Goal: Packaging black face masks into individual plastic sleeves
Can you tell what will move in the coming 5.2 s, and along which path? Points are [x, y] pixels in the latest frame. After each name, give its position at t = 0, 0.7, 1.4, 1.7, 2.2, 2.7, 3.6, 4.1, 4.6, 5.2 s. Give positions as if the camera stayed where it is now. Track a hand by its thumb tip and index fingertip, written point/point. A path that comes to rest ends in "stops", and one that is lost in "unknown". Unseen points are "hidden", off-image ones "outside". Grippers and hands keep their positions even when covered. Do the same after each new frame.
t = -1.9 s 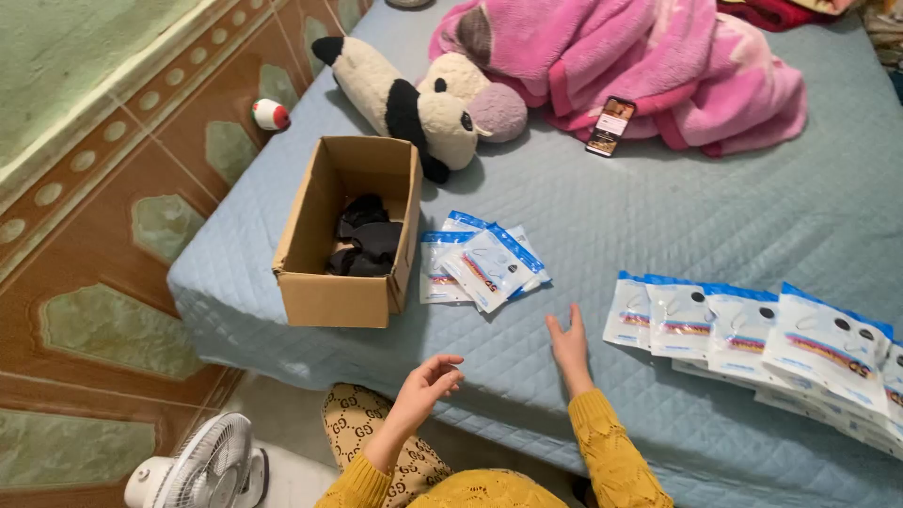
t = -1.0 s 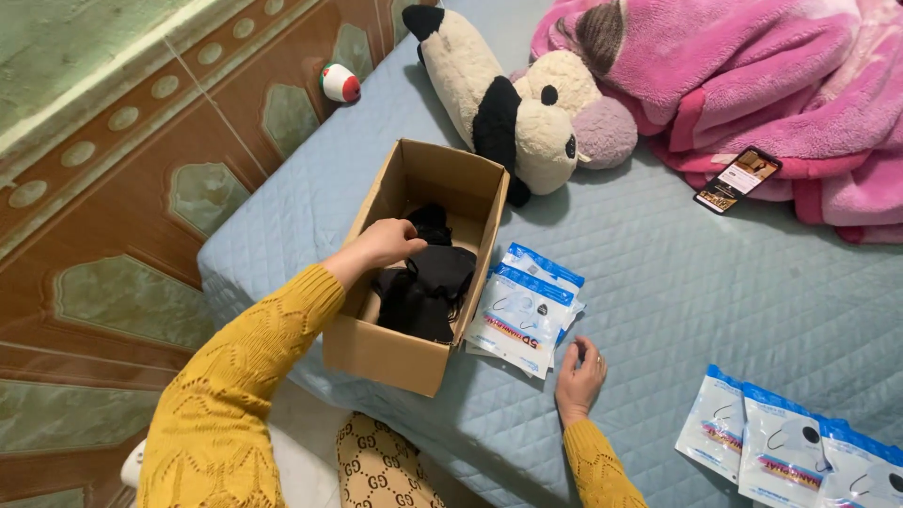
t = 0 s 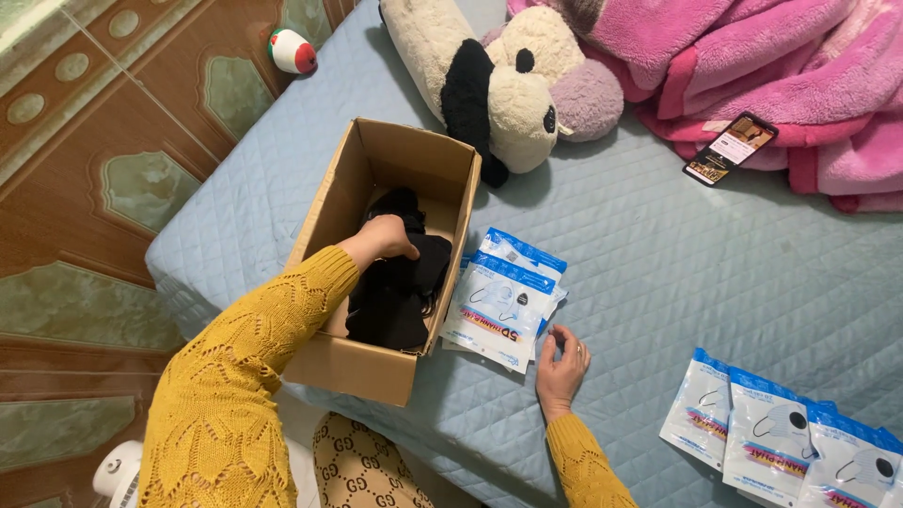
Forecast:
stack of black face masks: [425, 260] [424, 232] outside outside outside outside outside outside outside outside
left hand: [420, 257]/[396, 238] [419, 215]/[412, 189] [525, 434]/[527, 395] [580, 473]/[583, 455] outside [602, 496]/[590, 472] [599, 499]/[584, 464] [597, 478]/[583, 452] [596, 465]/[578, 449] [610, 476]/[591, 455]
right hand: [549, 336]/[553, 327] [547, 332]/[551, 324] [541, 459]/[543, 428] [624, 502]/[576, 455] [660, 460]/[612, 437] [639, 444]/[599, 423] [642, 474]/[618, 457] [634, 474]/[601, 457] [589, 496]/[560, 484] [616, 492]/[569, 493]

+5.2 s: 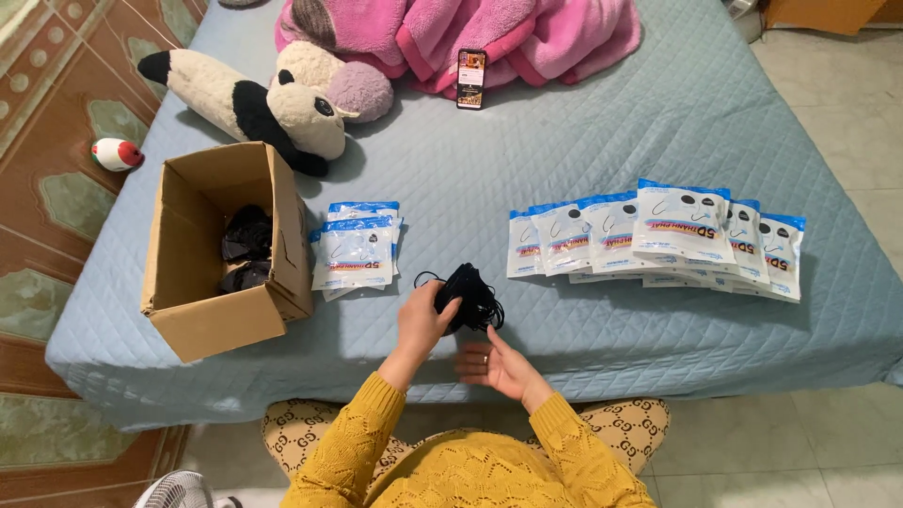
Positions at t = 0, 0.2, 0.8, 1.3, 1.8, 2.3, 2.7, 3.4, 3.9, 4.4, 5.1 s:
stack of black face masks: [467, 299] [480, 305] [495, 313] [497, 312] [491, 312] [492, 312] [500, 307] stops
black face mask: hidden hidden hidden hidden hidden hidden [428, 291] [430, 311] stops
left hand: [457, 298]/[443, 295] [476, 322]/[473, 303] [506, 341]/[495, 328] [482, 339]/[477, 316] [473, 321]/[456, 300] [461, 319]/[459, 317] [409, 307]/[406, 296] [409, 324]/[408, 308] [412, 325]/[412, 309] [411, 325]/[410, 311] [426, 350]/[414, 306]
right hand: [490, 323]/[464, 346] [521, 309]/[463, 332] [536, 299]/[490, 312] [516, 301]/[498, 302] [510, 304]/[487, 311] [509, 306]/[486, 311] [516, 303]/[497, 303] [518, 306]/[499, 310] stops

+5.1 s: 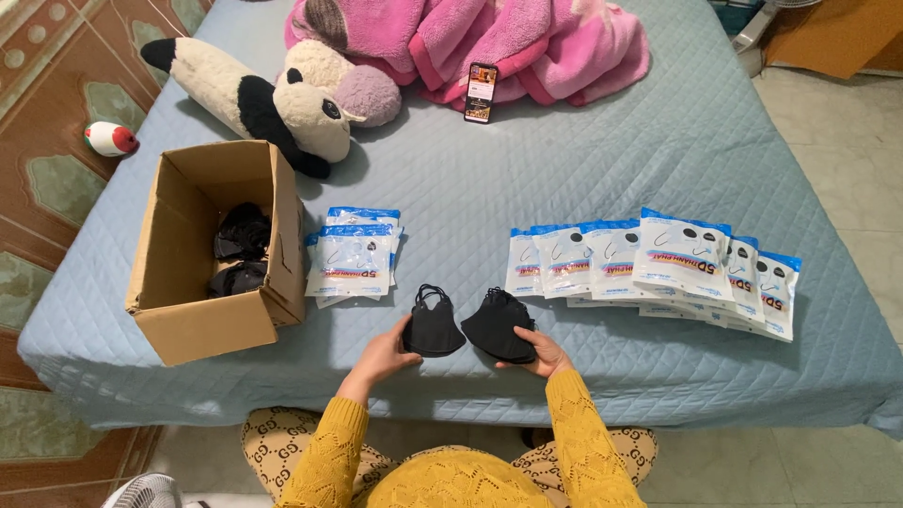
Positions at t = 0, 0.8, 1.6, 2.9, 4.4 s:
left hand: [421, 360]/[411, 315] [429, 331]/[421, 307] [469, 337]/[463, 321] [405, 332]/[404, 317] [455, 329]/[447, 309]

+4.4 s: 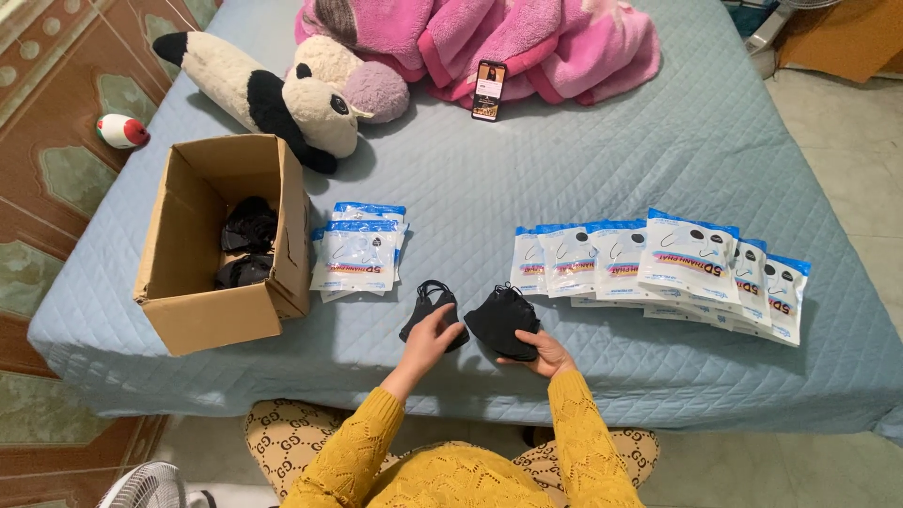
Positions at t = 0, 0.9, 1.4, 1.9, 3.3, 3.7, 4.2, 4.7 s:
black face mask: hidden hidden hidden [481, 318] [431, 319] stops
left hand: [461, 326]/[453, 306] [474, 336]/[468, 312] [478, 332]/[463, 299] [457, 325]/[459, 320] [408, 330]/[407, 316] [408, 333]/[404, 316] [457, 325]/[451, 303] [474, 331]/[470, 304]

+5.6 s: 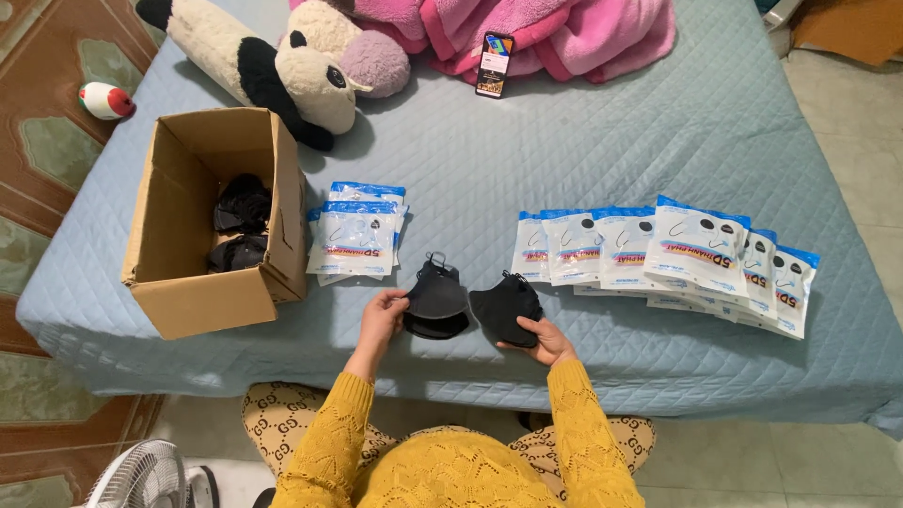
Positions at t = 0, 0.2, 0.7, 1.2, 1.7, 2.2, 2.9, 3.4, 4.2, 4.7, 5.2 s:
black face mask: [436, 292] [432, 302] [431, 304] [433, 306] [428, 309] [428, 309] [428, 309] [428, 309] hidden hidden hidden
black face mask: hidden hidden hidden hidden hidden hidden [487, 310] [435, 293] [431, 301] stops
left hand: [407, 300]/[406, 294] [404, 306]/[404, 298] [403, 308]/[405, 298] [403, 307]/[404, 297] [404, 303]/[402, 294] [473, 313]/[463, 287] [461, 312]/[460, 309] [408, 302]/[406, 295] [404, 308]/[405, 297] stops

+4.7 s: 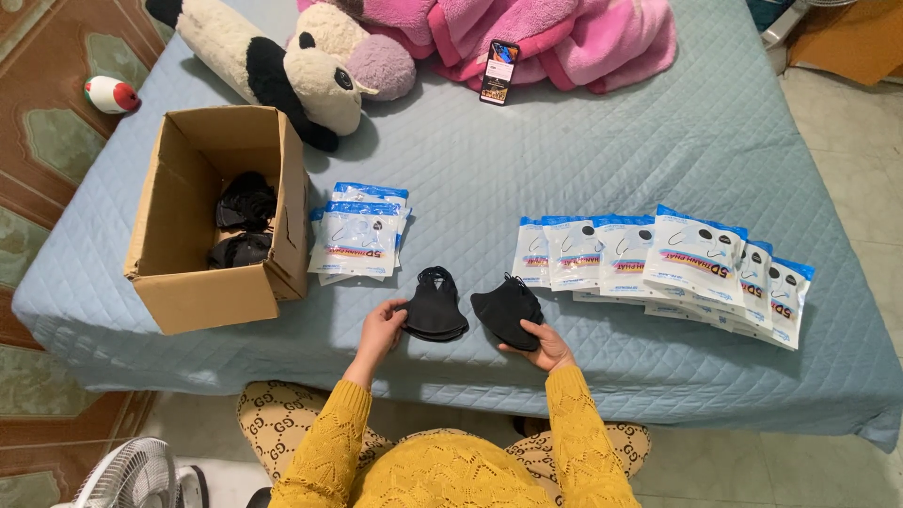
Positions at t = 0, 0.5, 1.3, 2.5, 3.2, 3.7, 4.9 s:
black face mask: hidden hidden hidden [488, 313] [431, 301] stops
left hand: [404, 312]/[405, 301] [404, 314]/[404, 301] [408, 307]/[406, 294] [458, 317]/[457, 313] [401, 309]/[402, 299] stops

